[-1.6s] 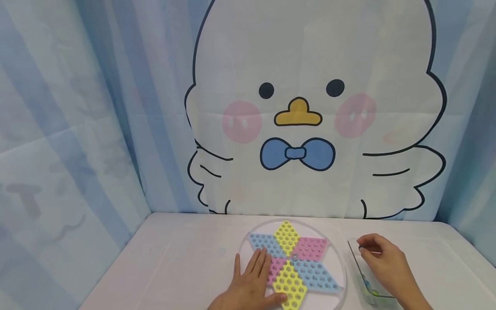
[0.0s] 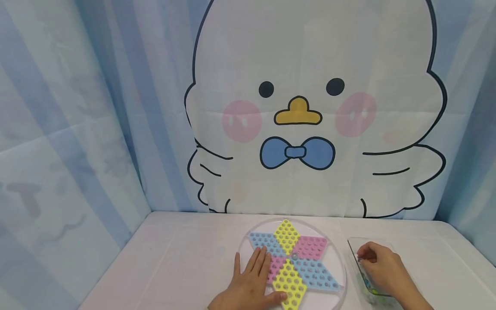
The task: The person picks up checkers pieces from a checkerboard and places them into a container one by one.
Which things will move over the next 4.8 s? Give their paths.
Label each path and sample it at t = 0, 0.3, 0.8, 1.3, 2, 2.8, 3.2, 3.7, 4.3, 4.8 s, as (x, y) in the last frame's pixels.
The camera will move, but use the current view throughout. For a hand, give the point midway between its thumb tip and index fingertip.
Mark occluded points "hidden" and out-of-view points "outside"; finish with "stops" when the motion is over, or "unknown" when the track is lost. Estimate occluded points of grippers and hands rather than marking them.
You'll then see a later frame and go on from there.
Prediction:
right hand: (359, 256) (360, 254) (359, 244) (353, 241) (337, 239) (315, 244) (302, 248) (294, 251) stops

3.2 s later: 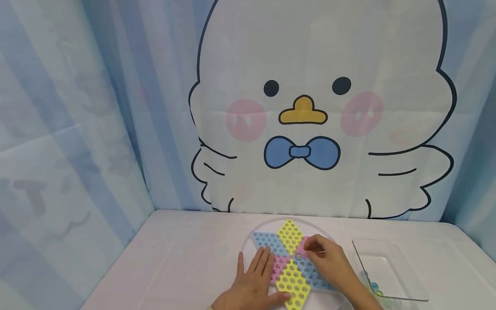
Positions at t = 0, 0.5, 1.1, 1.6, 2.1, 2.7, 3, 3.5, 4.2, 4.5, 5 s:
clear glass marble: (298, 256) (298, 256) (297, 255) (297, 254) (298, 253) (309, 246) (316, 245) (336, 245) (362, 245) (365, 251) (366, 264)
right hand: (306, 248) (298, 251) (297, 254) (297, 253) (299, 249) (308, 243) (316, 243) (335, 242) (361, 242) (364, 247) (365, 261)

